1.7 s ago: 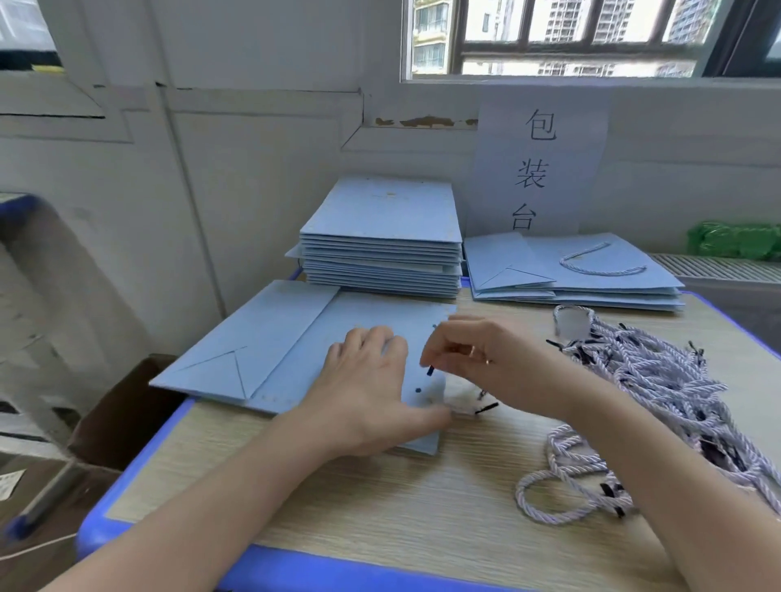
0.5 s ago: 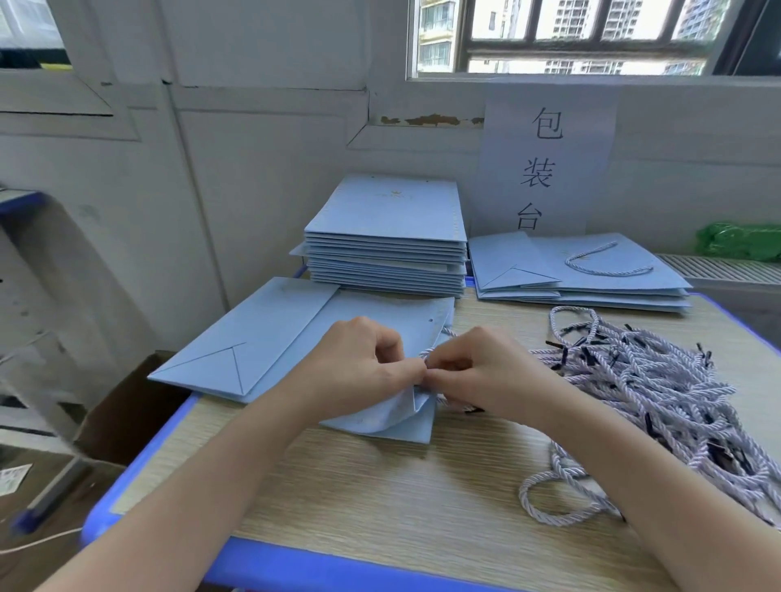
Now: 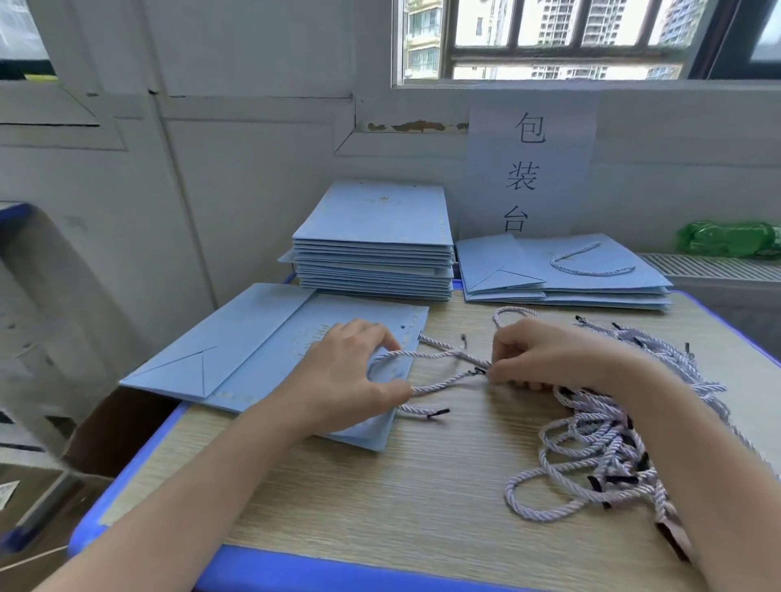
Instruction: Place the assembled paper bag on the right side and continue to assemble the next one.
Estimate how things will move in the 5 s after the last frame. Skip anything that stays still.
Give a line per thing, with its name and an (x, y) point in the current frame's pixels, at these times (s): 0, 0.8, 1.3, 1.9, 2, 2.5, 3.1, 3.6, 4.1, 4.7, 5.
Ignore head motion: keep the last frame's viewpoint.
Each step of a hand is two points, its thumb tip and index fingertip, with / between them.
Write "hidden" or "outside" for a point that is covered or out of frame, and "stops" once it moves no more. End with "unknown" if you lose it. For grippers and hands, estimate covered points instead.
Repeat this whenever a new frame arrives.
light blue paper bag: (283, 358) (302, 378) (304, 382) (304, 392) (304, 391) (305, 391) (299, 387) (296, 378) (301, 360) (298, 356) (314, 315)
twisted white rope handle: (421, 355) (413, 380) (414, 381) (425, 404) (426, 404) (432, 405) (419, 376) (403, 342) (408, 351) (410, 358) (423, 243)
twisted white rope handle: (412, 410) (412, 410) (412, 410) (412, 410) (412, 410) (412, 410) (412, 410) (412, 410) (412, 410) (413, 433) (471, 352)
left hand: (411, 385)/(406, 351) (446, 395)/(427, 353) (460, 417)/(427, 367) (455, 427)/(431, 381) (456, 426)/(432, 382) (453, 415)/(436, 372) (427, 381)/(411, 393) (406, 347)/(396, 369) (427, 359)/(406, 355) (417, 371)/(393, 383) (422, 248)/(416, 265)
right hand: (483, 372)/(496, 378) (456, 354)/(462, 353) (469, 335)/(469, 343) (430, 353)/(432, 354) (432, 353)/(431, 351) (434, 360)/(427, 359) (451, 342)/(435, 354) (432, 338)/(433, 336) (500, 315)/(505, 327) (417, 350)/(434, 368) (436, 288)/(434, 313)

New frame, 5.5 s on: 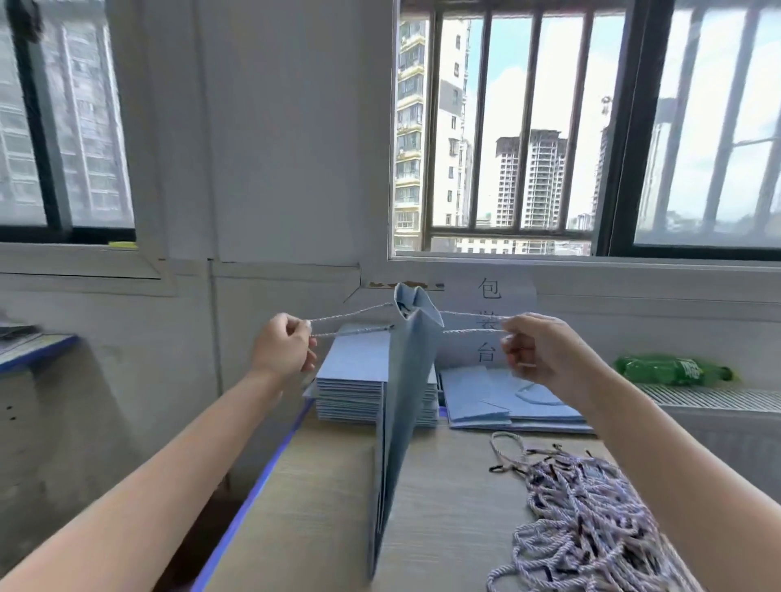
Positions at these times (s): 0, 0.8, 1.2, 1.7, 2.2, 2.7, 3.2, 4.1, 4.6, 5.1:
light blue paper bag: (403, 409) (377, 397) (378, 393) (398, 407) (439, 567) (434, 579) (434, 581) (426, 582) (440, 412) (511, 392)
twisted white rope handle: (342, 325) (310, 359) (331, 352) (377, 444) (426, 543) (426, 543) (426, 543) (426, 543) (472, 392) (536, 392)
twisted white rope handle: (476, 322) (449, 363) (427, 352) hidden hidden hidden hidden hidden hidden hidden
left hand: (301, 321)/(306, 331) (284, 395)/(285, 398) (310, 387)/(310, 396) (387, 343)/(407, 346) (379, 466)/(374, 460) (405, 453)/(392, 428) (417, 460)/(407, 430) (409, 474)/(393, 446) (457, 355)/(447, 316) (484, 390)/(482, 378)
right hand: (498, 326)/(504, 332) (472, 390)/(484, 411) (445, 368)/(461, 389) (424, 330)/(421, 335) (469, 469)/(477, 456) (415, 465)/(417, 435) (425, 457)/(425, 430) (438, 461)/(444, 454) (516, 354)/(513, 337) (586, 388)/(588, 388)

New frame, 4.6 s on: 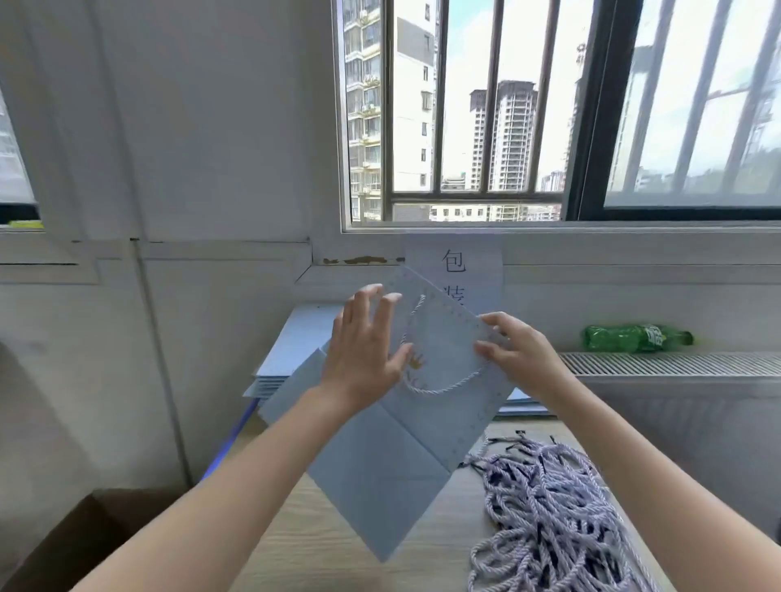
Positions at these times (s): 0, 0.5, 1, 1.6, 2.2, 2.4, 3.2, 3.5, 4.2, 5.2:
light blue paper bag: (393, 409) (475, 374) (486, 371) stops
light blue paper bag: (299, 342) (299, 342) (334, 345) (325, 475) (290, 566) (281, 513) (274, 522) (277, 521) (274, 512) (274, 505)
twisted white rope handle: (425, 389) (499, 375) (485, 373) stops
twisted white rope handle: hidden hidden hidden hidden hidden hidden (388, 501) (386, 520) (391, 507) (404, 470)
left hand: (408, 349)/(396, 304) (443, 378)/(442, 364) (387, 367)/(372, 363) (350, 409)/(338, 388) (399, 508)/(384, 451) (374, 510)/(388, 455) (385, 568)/(394, 489) outside/(395, 481) (370, 562)/(381, 484) (372, 509)/(377, 475)
right hand: (475, 343)/(472, 323) (551, 367)/(553, 366) (445, 354)/(443, 362) (401, 375)/(409, 372) (432, 442)/(431, 444) (411, 447)/(410, 448) (385, 492)/(377, 503) (381, 510)/(373, 518) (385, 505)/(375, 511) (398, 465)/(402, 493)

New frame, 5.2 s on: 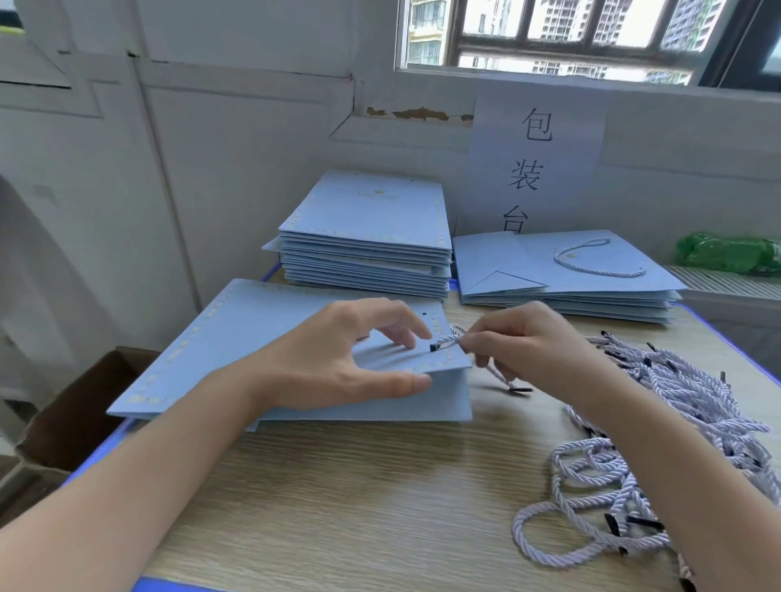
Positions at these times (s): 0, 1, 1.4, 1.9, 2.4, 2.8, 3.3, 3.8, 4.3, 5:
light blue paper bag: (299, 350) (264, 378) (272, 382) (290, 406) (293, 406) (291, 404) (279, 376) (281, 378) (285, 368) (326, 315)
twisted white rope handle: (470, 345) (431, 411) (435, 414) (447, 430) (435, 413) (419, 383) (394, 407) (410, 385) (413, 377) (508, 372)
left hand: (432, 379)/(436, 345) (421, 364)/(409, 337) (422, 376)/(422, 333) (453, 414)/(445, 369) (494, 450)/(441, 366) (457, 406)/(439, 352) (422, 344)/(424, 359) (419, 337)/(426, 325) (416, 348)/(418, 325) (453, 351)/(433, 324)
right hand: (460, 340)/(466, 371) (503, 339)/(513, 370) (475, 357)/(462, 355) (440, 363)/(430, 362) (435, 367)/(441, 366) (432, 366)/(426, 364) (460, 327)/(461, 342) (413, 339)/(413, 351) (493, 331)/(496, 339) (503, 358)/(442, 318)

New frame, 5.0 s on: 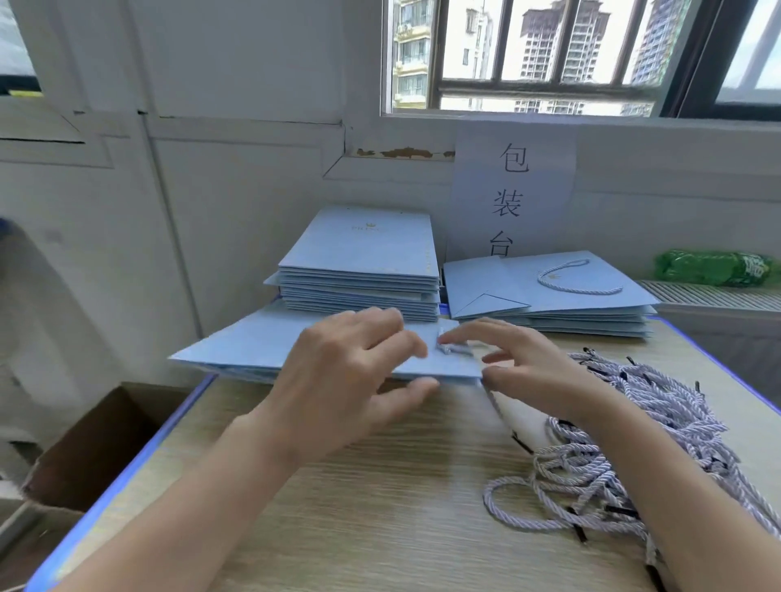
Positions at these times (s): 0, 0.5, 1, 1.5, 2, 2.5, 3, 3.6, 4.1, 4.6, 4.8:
light blue paper bag: (323, 345) (387, 289) (310, 420) (310, 411) (310, 402) (310, 401) (310, 402) (308, 402) (306, 401) (294, 390) (294, 388)
twisted white rope handle: (488, 391) (543, 287) (471, 475) stops
twisted white rope handle: hidden hidden hidden hidden hidden (432, 425) (432, 425) (444, 402) (442, 406) (405, 389) (402, 383)
left hand: (438, 374)/(419, 350) (392, 319)/(394, 304) (437, 410)/(437, 366) (474, 456)/(418, 371) (452, 459)/(420, 389) (456, 460)/(424, 377) (453, 458)/(422, 380) (455, 461)/(426, 412) (451, 449)/(419, 408) (391, 401)/(369, 423) (402, 408)/(377, 414)
right hand: (486, 378)/(431, 343) (509, 273)/(502, 292) (523, 343)/(522, 357) (484, 347)/(492, 358) (411, 403)/(427, 411) (430, 416)/(424, 425) (415, 412)/(423, 417) (404, 423)/(406, 426) (419, 419)/(410, 434) (391, 413)/(401, 438) (379, 424)/(397, 435)

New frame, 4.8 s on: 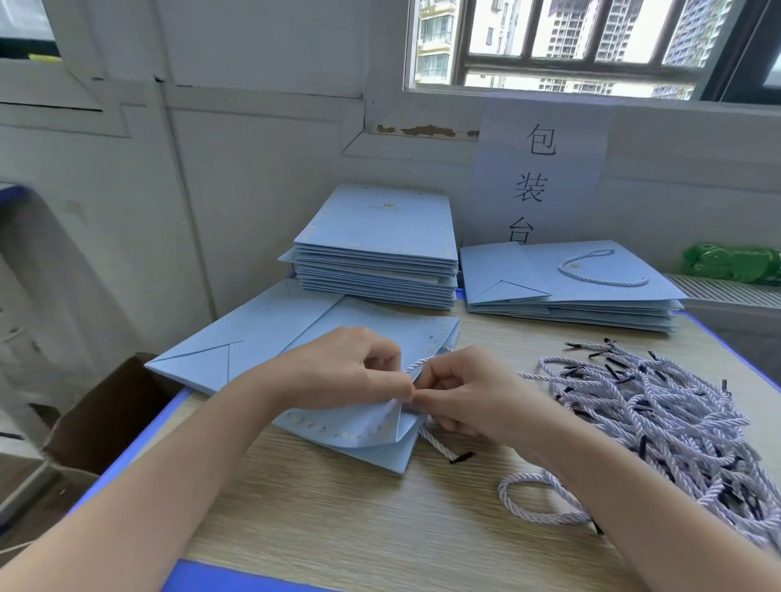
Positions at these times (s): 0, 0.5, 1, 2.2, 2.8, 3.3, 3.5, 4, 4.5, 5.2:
light blue paper bag: (307, 364) (314, 361) (310, 360) (306, 399) (305, 399) (304, 398) (299, 394) (294, 378) stops
twisted white rope handle: (438, 444) (438, 444) (438, 444) (438, 444) (438, 444) (438, 444) (438, 444) (438, 444) (438, 444) (406, 476)
twisted white rope handle: (417, 365) (432, 366) (423, 354) (421, 402) (424, 367) (419, 364) (418, 368) (398, 411) (398, 349) (421, 378)
left hand: (417, 390)/(391, 394) (413, 359)/(413, 335) (415, 356)/(410, 335) (465, 427)/(422, 381) (457, 409)/(429, 376) (453, 395)/(428, 374) (453, 395)/(428, 363) (418, 344)/(391, 375) (422, 349)/(406, 329) (429, 366)/(401, 380)
right hand: (392, 404)/(410, 416) (494, 344)/(504, 368) (468, 382)/(471, 381) (430, 369)/(429, 370) (440, 370)/(446, 373) (455, 359)/(445, 360) (441, 359)/(420, 361) (460, 335)/(458, 342) (487, 320)/(502, 337) (431, 369)/(434, 381)

